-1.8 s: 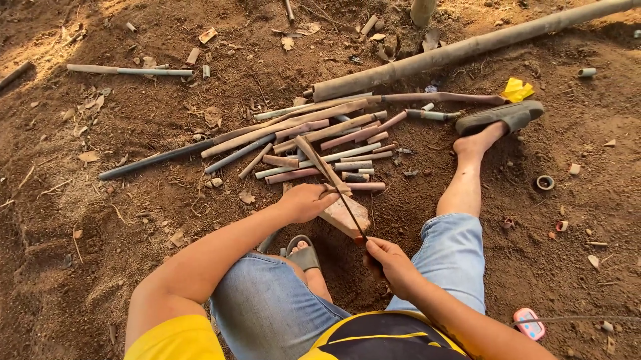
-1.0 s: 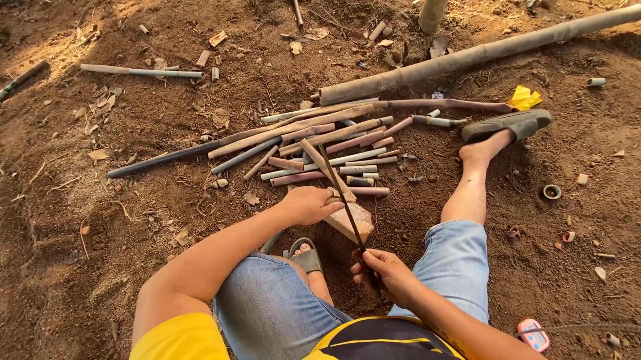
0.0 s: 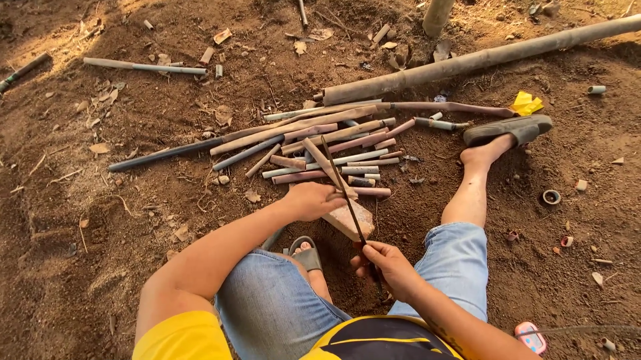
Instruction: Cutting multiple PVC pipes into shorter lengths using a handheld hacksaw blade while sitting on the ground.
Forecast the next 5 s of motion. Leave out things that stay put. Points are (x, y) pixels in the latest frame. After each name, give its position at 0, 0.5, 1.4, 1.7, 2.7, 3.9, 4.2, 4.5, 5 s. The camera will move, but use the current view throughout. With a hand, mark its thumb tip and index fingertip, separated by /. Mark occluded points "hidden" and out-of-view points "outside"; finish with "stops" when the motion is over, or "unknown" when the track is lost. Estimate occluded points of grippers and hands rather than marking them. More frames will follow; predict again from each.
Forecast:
left hand: (343, 202)/(329, 201) (336, 191)/(323, 195) (335, 185)/(323, 184) (338, 187)/(327, 187) (339, 187)/(323, 189) (342, 195)/(334, 190) (340, 192)/(325, 199) (338, 190)/(323, 196) (338, 205)/(333, 204)

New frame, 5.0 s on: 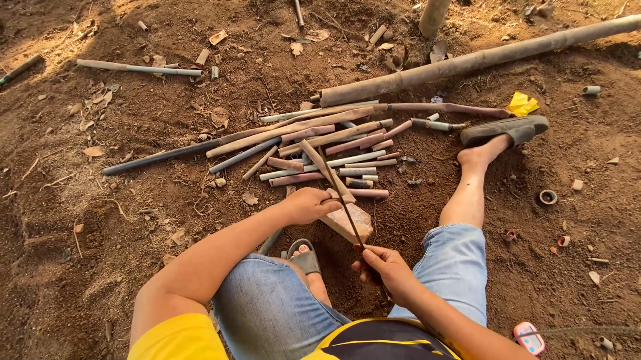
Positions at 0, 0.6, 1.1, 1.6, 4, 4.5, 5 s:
thin dark hacksaw blade: (347, 210) (347, 205) (347, 204) (351, 215) (344, 220) (340, 218) (337, 197)
dusty pinkish PVC pipe: (306, 199) (307, 192) (307, 196) (307, 197) (287, 217) (283, 218) (292, 199)
left hand: (338, 206)/(332, 206) (337, 193)/(322, 198) (341, 204)/(327, 207) (336, 197)/(328, 201) (331, 178)/(323, 200) (330, 179)/(321, 201) (328, 174)/(315, 197)
right hand: (367, 252)/(353, 248) (370, 250)/(359, 239) (372, 250)/(360, 240) (373, 265)/(370, 244) unknown

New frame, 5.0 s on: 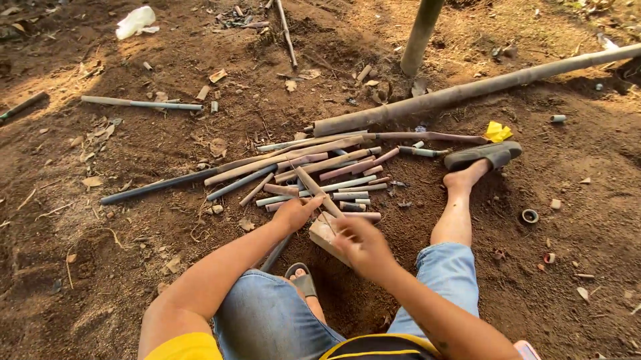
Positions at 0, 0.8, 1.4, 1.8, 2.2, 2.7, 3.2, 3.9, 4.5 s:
thin dark hacksaw blade: (329, 222) (328, 216) (329, 217) (329, 224) (331, 236) (326, 229) (327, 231) (334, 237) (340, 234)
dusty pinkish PVC pipe: (285, 225) (281, 249) (281, 245) (284, 240) (286, 238) (290, 233) (286, 220) (292, 222) (298, 219)
left hand: (320, 200)/(308, 223) (325, 229)/(317, 222) (319, 219)/(310, 223) (321, 225)/(311, 230) (321, 234)/(311, 235) (318, 235)/(304, 234) (313, 223)/(302, 222) (317, 222)/(310, 219) (325, 223)/(316, 219)
right hand: (330, 260)/(327, 242) (355, 260)/(347, 238) (359, 255)/(352, 267) (355, 253)/(352, 268) (349, 257)/(342, 271) (347, 263)/(341, 266) (350, 270)/(341, 274) (352, 270)/(344, 276) (354, 267)/(345, 272)

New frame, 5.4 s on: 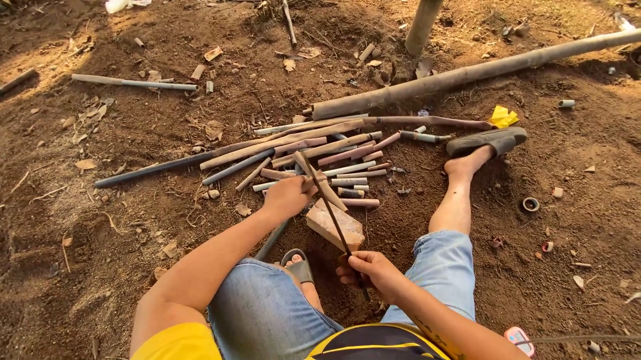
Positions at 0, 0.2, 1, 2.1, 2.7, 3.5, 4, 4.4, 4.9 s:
thin dark hacksaw blade: (335, 225) (334, 206) (330, 215) (334, 214) (339, 219) (338, 216) (336, 212) stops
dusty pinkish PVC pipe: (285, 195) (284, 212) (292, 204) (295, 206) stops
left hand: (316, 189)/(302, 195) (320, 204)/(315, 202) (324, 202)/(313, 202) (327, 204)/(312, 209) (329, 208)/(317, 210) stops
right hand: (352, 257)/(342, 260) (348, 243)/(338, 245) (345, 251)/(336, 252) (349, 251)/(341, 257) (351, 249)/(344, 256) (350, 248)/(340, 250) stops

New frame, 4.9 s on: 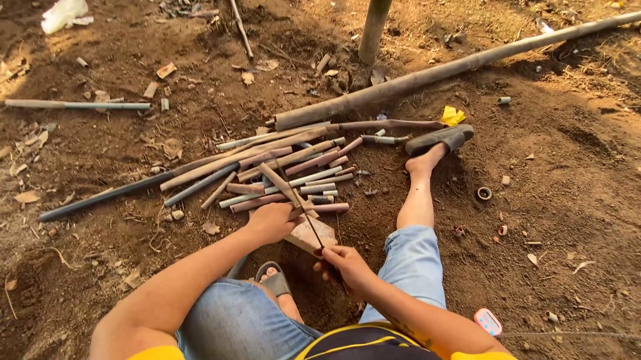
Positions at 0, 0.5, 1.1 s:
right hand: (325, 253)/(316, 257) (328, 258)/(317, 262) (329, 265)/(319, 269)

